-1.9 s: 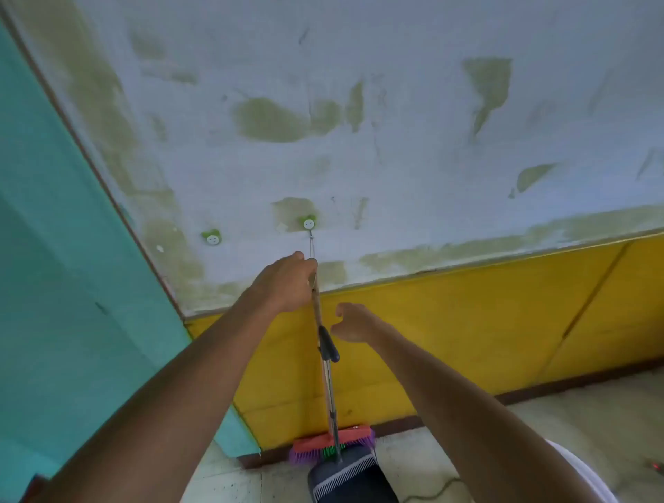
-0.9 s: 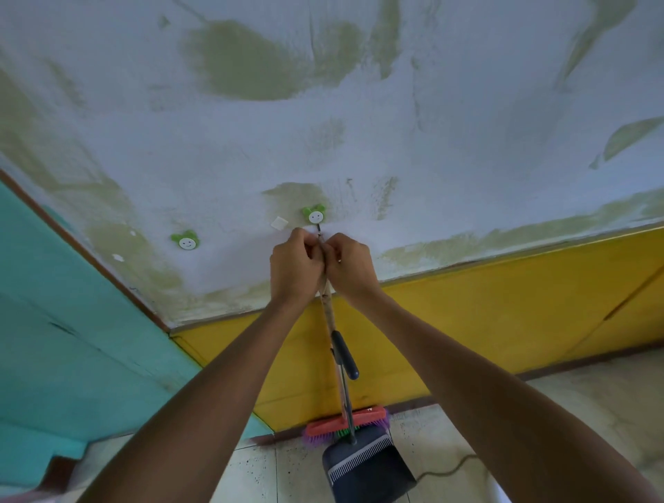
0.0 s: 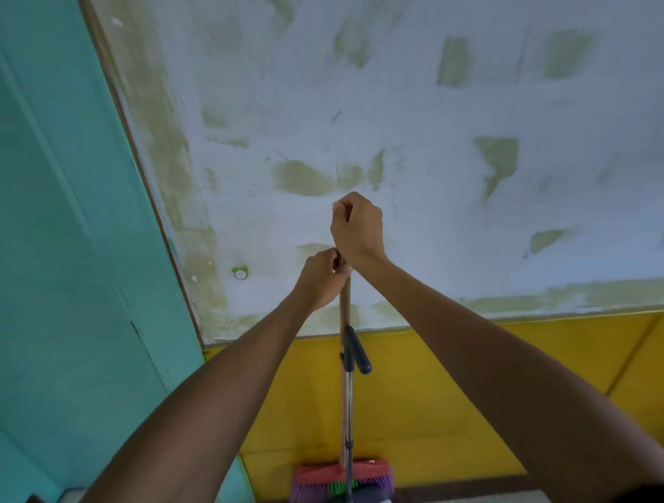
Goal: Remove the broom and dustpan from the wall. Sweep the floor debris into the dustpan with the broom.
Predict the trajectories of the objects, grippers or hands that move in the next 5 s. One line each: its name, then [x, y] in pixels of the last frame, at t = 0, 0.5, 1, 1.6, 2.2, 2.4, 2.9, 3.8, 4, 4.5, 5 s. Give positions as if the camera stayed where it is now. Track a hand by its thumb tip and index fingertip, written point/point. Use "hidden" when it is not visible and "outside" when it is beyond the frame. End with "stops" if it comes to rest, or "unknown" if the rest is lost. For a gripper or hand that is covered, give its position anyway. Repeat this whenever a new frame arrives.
red broom with wooden handle: [344, 389] [340, 492] outside hidden hidden hidden hidden hidden hidden hidden hidden
dark gray long-handled dustpan: [353, 482] outside outside outside hidden hidden hidden hidden hidden hidden hidden
left hand: [348, 266]/[343, 272] [401, 296]/[387, 306] outside unknown
right hand: [346, 209]/[337, 219] [428, 443]/[421, 442] outside unknown

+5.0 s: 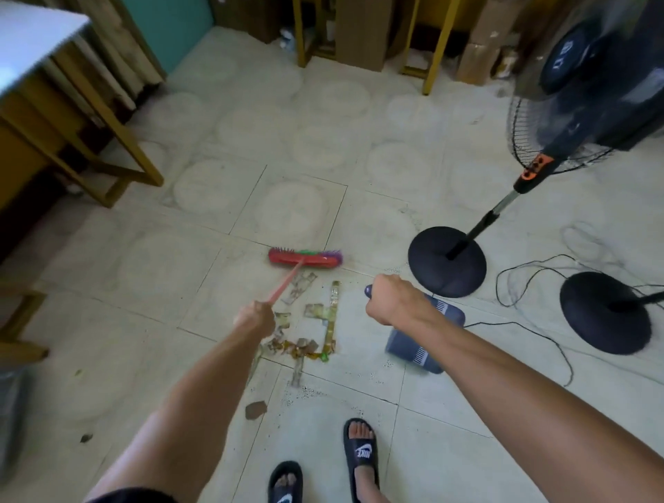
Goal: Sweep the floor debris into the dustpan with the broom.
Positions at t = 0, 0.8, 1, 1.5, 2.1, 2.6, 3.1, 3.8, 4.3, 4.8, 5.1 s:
red broom with wooden handle: [285, 282] [171, 440] outside outside [270, 435] [208, 431] [271, 415] [396, 429] [361, 399] [296, 336] [317, 332]
dark gray long-handled dustpan: [420, 344] [369, 413] [346, 445] [324, 421] [378, 358] [403, 345] [418, 371] [487, 315] [471, 295] [472, 316] [458, 368]
pile of paper and tape scraps: [304, 332] [266, 405] [256, 413] [256, 413] [296, 380] [324, 391] [315, 394] [353, 352] [335, 345] [314, 354] [314, 354]
left hand: [262, 318]/[256, 311] outside outside outside [293, 465]/[307, 465] [237, 484]/[234, 491] [285, 466]/[296, 467] [444, 453]/[446, 446] [391, 425]/[370, 401] [313, 376]/[321, 379] [301, 381]/[309, 398]
right hand: [388, 306]/[381, 305] [323, 343]/[325, 344] [294, 371]/[299, 371] [244, 389]/[250, 400] [300, 338]/[313, 343] [338, 304]/[337, 312] [355, 331]/[343, 331] [417, 288]/[432, 291] [421, 266]/[425, 271] [428, 254]/[425, 258] [421, 306]/[432, 311]

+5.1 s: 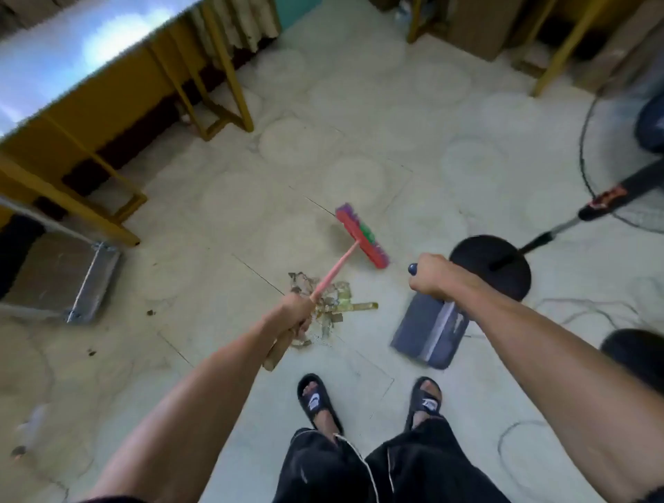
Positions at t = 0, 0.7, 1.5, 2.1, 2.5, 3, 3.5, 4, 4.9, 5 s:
red broom with wooden handle: [332, 273] [286, 335] [245, 261] [308, 308] [301, 359] [296, 296] [309, 306] [340, 347] [317, 319] [340, 331]
dark gray long-handled dustpan: [430, 331] [394, 474] [297, 363] [337, 334] [325, 364] [315, 360] [331, 364] [344, 372] [379, 369] [389, 362]
pile of paper and tape scraps: [328, 304] [304, 330] [270, 302] [308, 310] [308, 351] [313, 344] [329, 343] [329, 351] [370, 354] [378, 347]
left hand: [309, 304]/[311, 318] [239, 341]/[228, 352] [233, 286]/[232, 288] [297, 354]/[297, 357] [269, 407]/[274, 407] [289, 343]/[287, 330] [293, 343]/[291, 334] [309, 397]/[314, 392] [316, 363]/[320, 363] [338, 376]/[341, 378]
right hand: [419, 276]/[424, 281] [399, 396]/[396, 400] [324, 320]/[330, 323] [325, 283]/[330, 291] [321, 297]/[332, 307] [344, 321]/[351, 329] [363, 336]/[382, 347] [356, 328]/[366, 346] [415, 328]/[434, 337] [413, 317]/[433, 325]

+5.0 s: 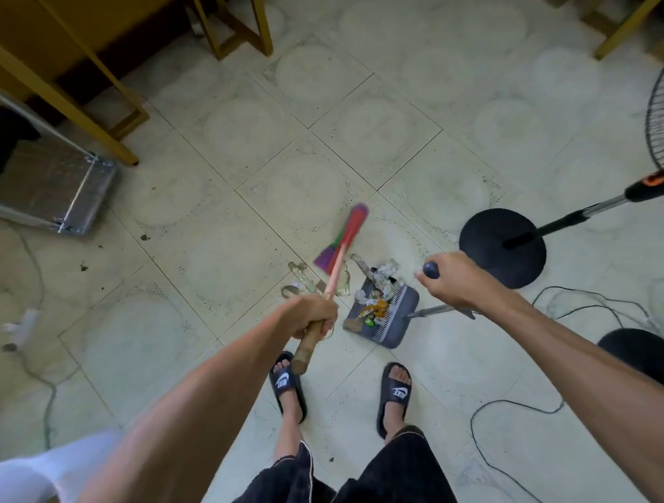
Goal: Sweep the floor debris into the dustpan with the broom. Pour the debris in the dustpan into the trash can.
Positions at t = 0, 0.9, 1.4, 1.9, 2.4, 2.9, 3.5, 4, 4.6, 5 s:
red broom with wooden handle: [335, 275] [261, 286] [403, 303] [383, 361] [398, 388] [483, 391] [389, 368] [320, 492] outside hidden
dark gray long-handled dustpan: [384, 314] [356, 302] [414, 293] [445, 343] [461, 371] [502, 370] [477, 367] [407, 407] outside outside
pile of paper and tape scraps: [375, 297] [345, 286] [374, 290] [390, 309] [400, 331] [413, 331] [391, 326] [295, 334] outside outside
left hand: [325, 322]/[328, 324] [284, 331]/[275, 330] [426, 352]/[428, 353] [400, 424]/[402, 422] [441, 437]/[423, 421] [502, 439]/[516, 450] [432, 426]/[414, 412] outside outside outside
right hand: [420, 271]/[442, 282] [373, 255]/[392, 261] [380, 255]/[390, 263] [460, 287]/[494, 282] [456, 321]/[485, 323] [476, 313]/[503, 318] [471, 301]/[494, 301] [349, 308]/[387, 313] outside unknown

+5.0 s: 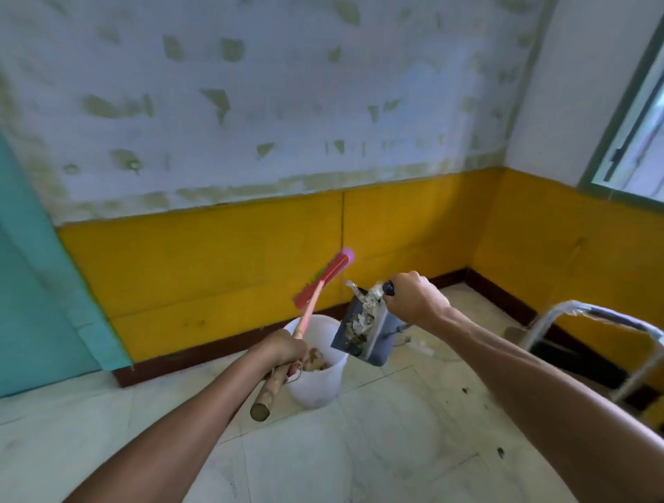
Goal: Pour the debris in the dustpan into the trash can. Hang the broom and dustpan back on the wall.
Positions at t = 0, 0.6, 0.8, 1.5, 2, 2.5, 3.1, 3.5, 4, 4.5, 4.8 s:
red broom with wooden handle: [308, 311] [248, 296] [242, 300] [242, 290] [241, 294] [242, 294] [229, 268] [228, 262] [154, 236] [132, 222] [128, 170]
dark gray long-handled dustpan: [367, 329] [311, 283] [300, 281] [289, 277] [289, 284] [290, 287] [296, 271] [280, 273] [239, 273] [197, 228] [182, 224]
pile of paper and tape scraps: [364, 313] [324, 306] [318, 314] [309, 332] [306, 354] [306, 354] [306, 354] [306, 354] hidden hidden hidden
left hand: [295, 349]/[298, 354] [247, 328]/[250, 329] [242, 332]/[244, 334] [245, 319]/[248, 323] [241, 321]/[238, 323] [233, 330]/[230, 321] [233, 283]/[235, 285] [230, 246]/[236, 241] [138, 191]/[155, 200] [145, 189]/[130, 208] [128, 134]/[112, 143]
right hand: [393, 291]/[400, 299] [329, 271]/[334, 273] [319, 276]/[322, 278] [305, 280]/[307, 282] [309, 279]/[310, 283] [308, 274]/[308, 275] [326, 202]/[327, 209] [316, 180]/[320, 184] [220, 158]/[223, 161] [173, 143]/[174, 142] [160, 116]/[165, 124]

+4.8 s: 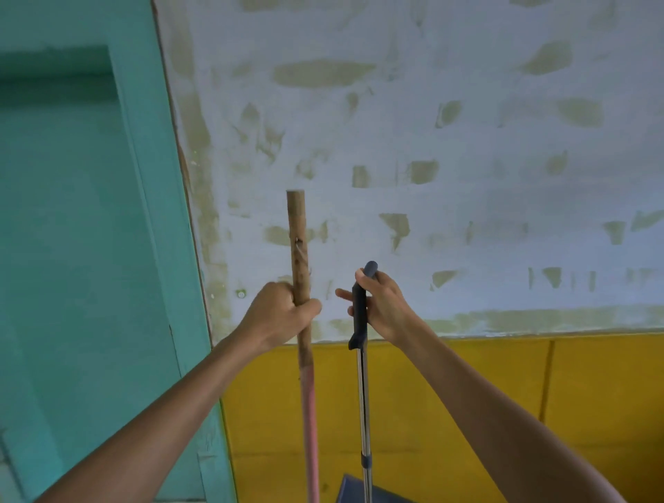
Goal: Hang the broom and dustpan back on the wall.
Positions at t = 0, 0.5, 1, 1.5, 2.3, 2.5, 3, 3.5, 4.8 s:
red broom with wooden handle: [306, 363] [341, 318] [336, 302] [325, 283] [324, 288] [325, 294] [319, 320] [305, 324] [296, 337]
dark gray long-handled dustpan: [365, 456] [348, 227] [328, 353] [332, 260] [323, 288] [326, 294] [310, 344] [300, 361] [296, 359]
left hand: [315, 304]/[295, 320] [353, 224]/[351, 244] [346, 211]/[339, 235] [335, 187]/[324, 194] [330, 144]/[328, 110] [331, 117]/[327, 131] [305, 202]/[310, 203] [293, 210]/[282, 162] [288, 289]/[288, 291]
right hand: [355, 271]/[357, 278] [345, 234]/[332, 236] [303, 326]/[313, 302] [305, 286]/[314, 278] [304, 331]/[320, 329] [306, 347]/[323, 340] [314, 372]/[306, 354] [300, 349]/[301, 343] [298, 297]/[293, 299]

